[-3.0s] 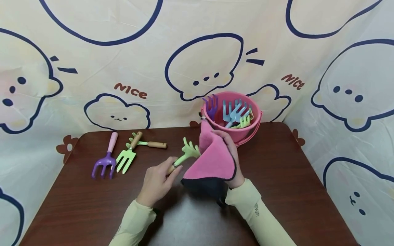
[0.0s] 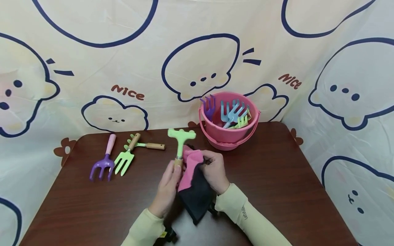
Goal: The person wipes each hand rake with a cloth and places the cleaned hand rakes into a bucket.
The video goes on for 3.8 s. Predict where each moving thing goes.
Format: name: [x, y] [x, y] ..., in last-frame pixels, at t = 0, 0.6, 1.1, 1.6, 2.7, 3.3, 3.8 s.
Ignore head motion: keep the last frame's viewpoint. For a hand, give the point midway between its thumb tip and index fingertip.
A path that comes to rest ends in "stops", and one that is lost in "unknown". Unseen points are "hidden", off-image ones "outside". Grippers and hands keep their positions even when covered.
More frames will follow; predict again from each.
small green rake with wooden handle: [180, 153] [187, 161] [192, 165] [188, 158] [189, 168] [188, 159] [193, 166]
pink and dark gray cloth: [195, 183] [203, 166] [205, 174] [207, 160] [205, 160] [204, 162] [199, 171]
left hand: [181, 165] [176, 177] [188, 175] [184, 172] [187, 175] [185, 173] [193, 178]
right hand: [191, 155] [202, 138] [202, 142] [210, 141] [203, 145] [199, 141] [195, 148]

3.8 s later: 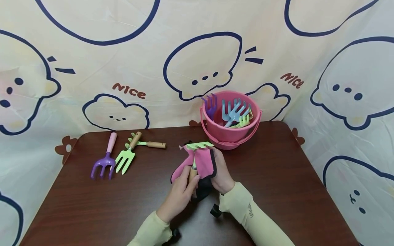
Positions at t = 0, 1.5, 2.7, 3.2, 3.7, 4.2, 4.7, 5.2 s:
small green rake with wooden handle: [195, 165] [175, 167] [148, 141] [157, 140] [188, 116] [215, 117] [220, 117] [220, 117]
pink and dark gray cloth: [200, 169] [195, 188] [240, 176] stops
left hand: [195, 177] [148, 158] [122, 149] [133, 148] [165, 127] [202, 116] [209, 121] [170, 126]
right hand: [196, 147] [174, 181] [215, 172] stops

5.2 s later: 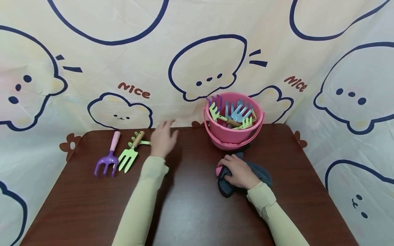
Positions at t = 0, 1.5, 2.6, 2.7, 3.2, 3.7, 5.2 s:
pink and dark gray cloth: [242, 177] [242, 177] [242, 177] [242, 177] [237, 176] [221, 165] [209, 171]
green three-prong fork with wooden handle: [132, 150] [161, 142] [164, 143] [162, 144] [155, 143] [176, 145] [192, 165]
small green rake with wooden handle: [147, 143] [172, 153] stops
left hand: [173, 126] [169, 159] [172, 150] [169, 150] [154, 144] [173, 158] [191, 181]
right hand: [217, 172] [217, 172] [217, 172] [217, 172] [215, 166] [213, 146] [211, 143]

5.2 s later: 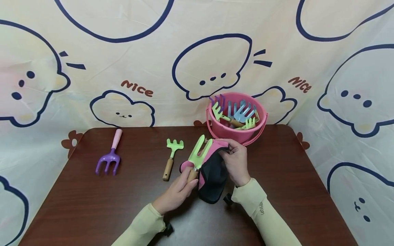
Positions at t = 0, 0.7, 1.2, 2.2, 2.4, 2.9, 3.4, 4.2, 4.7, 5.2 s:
pink and dark gray cloth: [211, 171] [221, 156] [205, 167] [223, 159] [223, 157] [204, 166] [210, 165] [209, 162] [192, 178] [203, 177]
green three-prong fork with wooden handle: [196, 165] [191, 161] [198, 160] [207, 174] [203, 171] [203, 174] [203, 177] [194, 166] [202, 157] [202, 157]
left hand: [193, 180] [191, 175] [196, 180] [203, 186] [201, 184] [205, 182] [203, 180] [194, 180] [200, 181] [194, 178]
right hand: [213, 143] [217, 136] [200, 153] [229, 133] [226, 132] [202, 151] [210, 145] [208, 144] [193, 159] [202, 161]

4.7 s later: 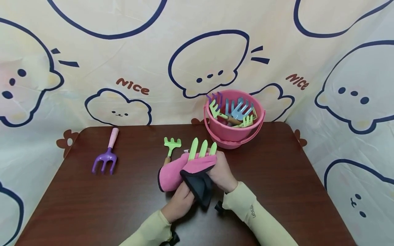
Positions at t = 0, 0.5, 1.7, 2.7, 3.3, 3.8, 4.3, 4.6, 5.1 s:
pink and dark gray cloth: [190, 176] [200, 176] [200, 171] [201, 168] [208, 176] [215, 173] [220, 172] stops
green three-prong fork with wooden handle: [199, 156] [200, 156] [194, 156] [185, 162] [191, 166] [179, 155] [171, 138] [191, 123] [222, 121]
left hand: [198, 180] [192, 177] [181, 168] [169, 157] [170, 160] [154, 148] [145, 139] [166, 124] [206, 114]
right hand: [191, 157] [199, 159] [192, 155] [188, 160] [193, 168] [203, 158] [205, 163] stops

